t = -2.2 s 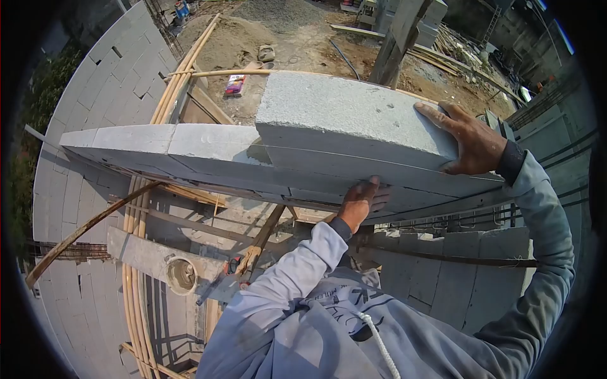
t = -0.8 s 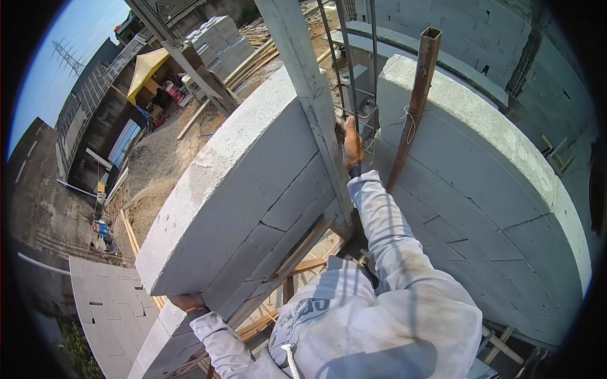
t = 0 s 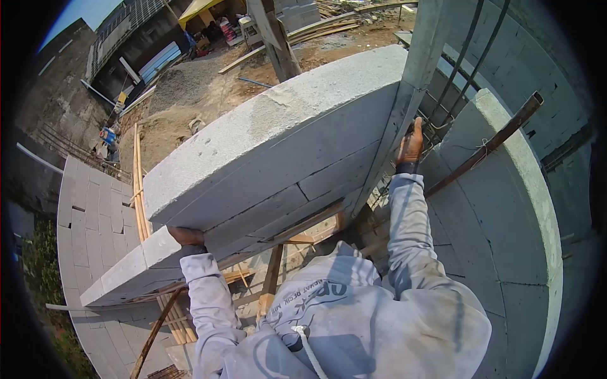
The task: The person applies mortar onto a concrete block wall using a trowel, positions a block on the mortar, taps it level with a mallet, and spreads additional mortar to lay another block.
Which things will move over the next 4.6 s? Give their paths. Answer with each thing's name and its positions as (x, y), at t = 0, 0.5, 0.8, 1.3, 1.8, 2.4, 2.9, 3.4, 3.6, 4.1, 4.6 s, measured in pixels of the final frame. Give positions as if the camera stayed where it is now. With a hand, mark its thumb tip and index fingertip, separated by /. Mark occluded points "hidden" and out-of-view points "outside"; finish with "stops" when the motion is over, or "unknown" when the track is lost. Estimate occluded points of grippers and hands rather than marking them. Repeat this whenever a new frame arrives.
green-handled mallet: hidden hidden hidden hidden hidden hidden hidden hidden hidden (324, 354) (356, 316)
left hand: (166, 213)/(171, 200) (165, 214)/(170, 201) (162, 221)/(168, 206) (165, 217)/(170, 202) (167, 217)/(172, 203) (166, 219)/(171, 202) (167, 219)/(171, 204) (158, 285)/(165, 266) (213, 363)/(214, 352) (342, 363)/(345, 357) (345, 327)/(351, 327)
right hand: (420, 119)/(405, 112) (421, 117)/(406, 110) (418, 116)/(403, 111) (422, 118)/(415, 114) (419, 116)/(410, 114) (420, 119)/(414, 116) (417, 122)/(421, 113) (401, 166)/(403, 163) (350, 233)/(350, 225) (308, 306)/(311, 300) (329, 303)/(334, 298)

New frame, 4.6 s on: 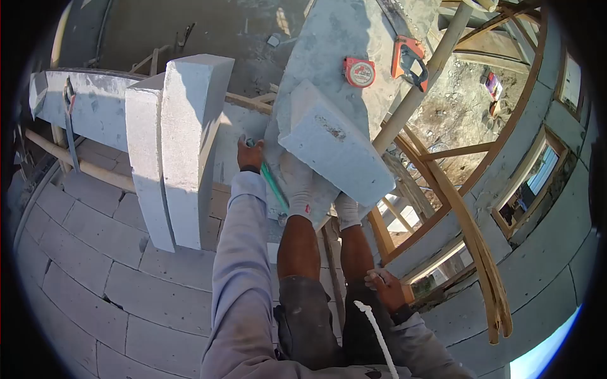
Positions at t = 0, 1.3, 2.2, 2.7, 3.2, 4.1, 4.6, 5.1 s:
green-handled mallet: (267, 175) hidden outside outside outside outside outside hidden

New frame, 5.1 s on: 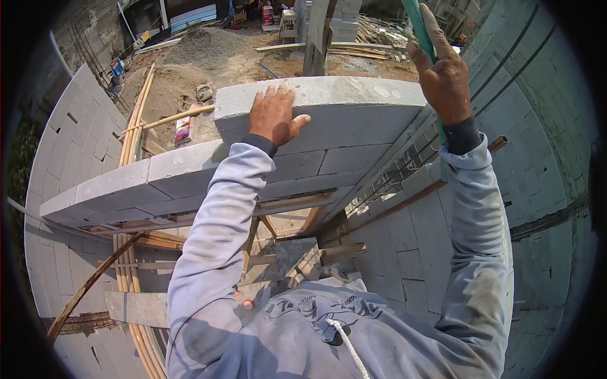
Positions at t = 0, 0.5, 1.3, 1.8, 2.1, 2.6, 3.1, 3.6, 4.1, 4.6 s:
green-handled mallet: (422, 34) (377, 94) (412, 82) (363, 93) (364, 92) (465, 72) (423, 106) (376, 194) (339, 263) (320, 259)
left hand: (305, 117)/(290, 90) (304, 117)/(290, 90) (304, 117)/(289, 89) (303, 115)/(289, 88) (303, 116)/(289, 89) (305, 115)/(289, 89) (309, 114)/(290, 90) (314, 115)/(293, 90) (271, 336)/(264, 337) (313, 357)/(318, 359)
right hand: (413, 45)/(425, 10) (384, 115)/(381, 82) (416, 104)/(415, 74) (374, 120)/(362, 89) (373, 115)/(367, 84) (457, 86)/(466, 64) (436, 131)/(438, 107) (378, 204)/(380, 196) (346, 269)/(350, 263) (317, 273)/(316, 265)

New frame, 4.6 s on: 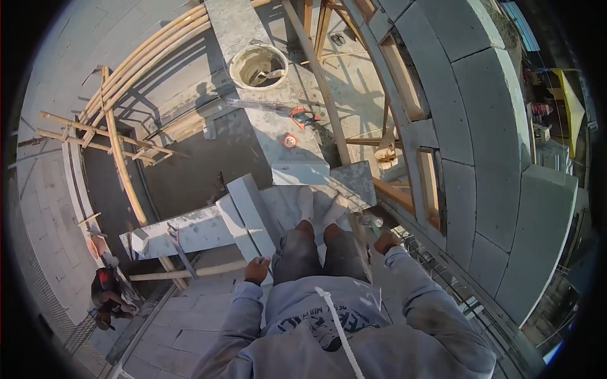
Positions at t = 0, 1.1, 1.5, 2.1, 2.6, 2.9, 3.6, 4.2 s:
green-handled mallet: (377, 230) (351, 208) (355, 213) stops
white mortar bucket: (259, 69) (259, 69) (259, 69) (259, 69) (263, 65) (249, 49) outside outside
wooden-handled trowel: (269, 75) (269, 75) (269, 75) (269, 75) (264, 74) (270, 61) outside outside
left hand: (266, 259)/(261, 261) (266, 216)/(263, 218) (265, 170)/(259, 171) (242, 111)/(232, 121) (247, 78)/(245, 83) (245, 50)/(238, 61) outside outside
right hand: (377, 242)/(381, 236) (346, 225)/(352, 222) (370, 227)/(376, 224) (317, 151)/(324, 150) (273, 80)/(276, 77) (278, 72)/(282, 69) (241, 13)/(252, 13) outside

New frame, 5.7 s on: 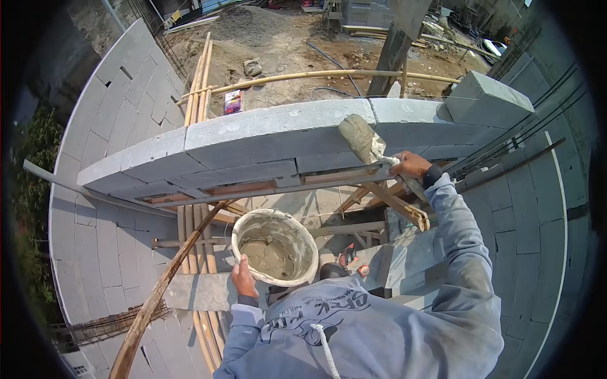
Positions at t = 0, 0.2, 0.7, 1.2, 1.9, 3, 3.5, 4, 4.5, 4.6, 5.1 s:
white mortar bucket: (274, 248) (274, 254) (285, 252) (306, 243) (330, 240) (309, 242) (294, 248) (265, 255) (254, 259) (255, 258) (265, 248)
wooden-handled trowel: (377, 153) (350, 109) (365, 102) (437, 119) (414, 152) (434, 127) (379, 126) (319, 125) (257, 152) (251, 163) (279, 149)
left hand: (241, 256)/(247, 260) (243, 267)/(248, 269) (256, 275)/(263, 279) (272, 262)/(275, 274) (296, 250)/(295, 260) (286, 258)/(286, 262) (275, 265)/(275, 267) (252, 270)/(254, 273) (243, 272)/(245, 276) (243, 270)/(244, 274) (250, 259)/(250, 265)
right hand: (389, 173)/(389, 171) (370, 129)/(372, 127) (392, 115)/(386, 110) (439, 130)/(439, 122) (408, 169)/(414, 169) (436, 143)/(443, 147) (393, 147)/(400, 145) (331, 146)/(340, 144) (273, 167)/(278, 159) (269, 182)/(275, 170) (297, 173)/(303, 165)

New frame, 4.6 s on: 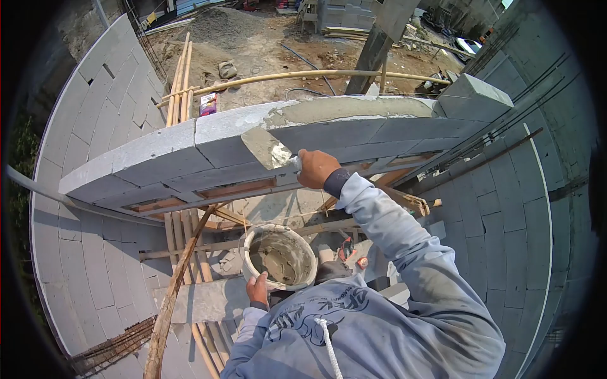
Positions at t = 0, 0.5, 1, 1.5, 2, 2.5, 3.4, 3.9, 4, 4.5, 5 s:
white mortar bucket: (279, 257) (287, 246) (310, 236) (326, 231) (346, 233) (331, 216) (333, 224) (342, 223) (345, 223) (349, 223) (355, 218)
wooden-handled trowel: (280, 155) (309, 141) (326, 199) (333, 216) (346, 259) (377, 218) (460, 114) (465, 128) (462, 132) (470, 131) (463, 132)
left hand: (263, 272)/(264, 276) (271, 259)/(271, 266) (289, 252)/(289, 258) (304, 230)/(297, 239) (328, 221)/(318, 232) (300, 224)/(303, 232) (309, 241)/(309, 243) (323, 237)/(321, 239) (326, 237)/(324, 239) (331, 237)/(329, 240) (338, 230)/(337, 234)
right hand: (303, 173)/(306, 161) (328, 164)/(332, 156) (353, 214)/(353, 202) (351, 211)/(351, 207) (367, 260)/(365, 253) (382, 240)/(379, 235) (457, 116)/(455, 123) (461, 134)/(457, 140) (455, 137)/(453, 143) (469, 142)/(466, 148) (457, 140)/(457, 147)

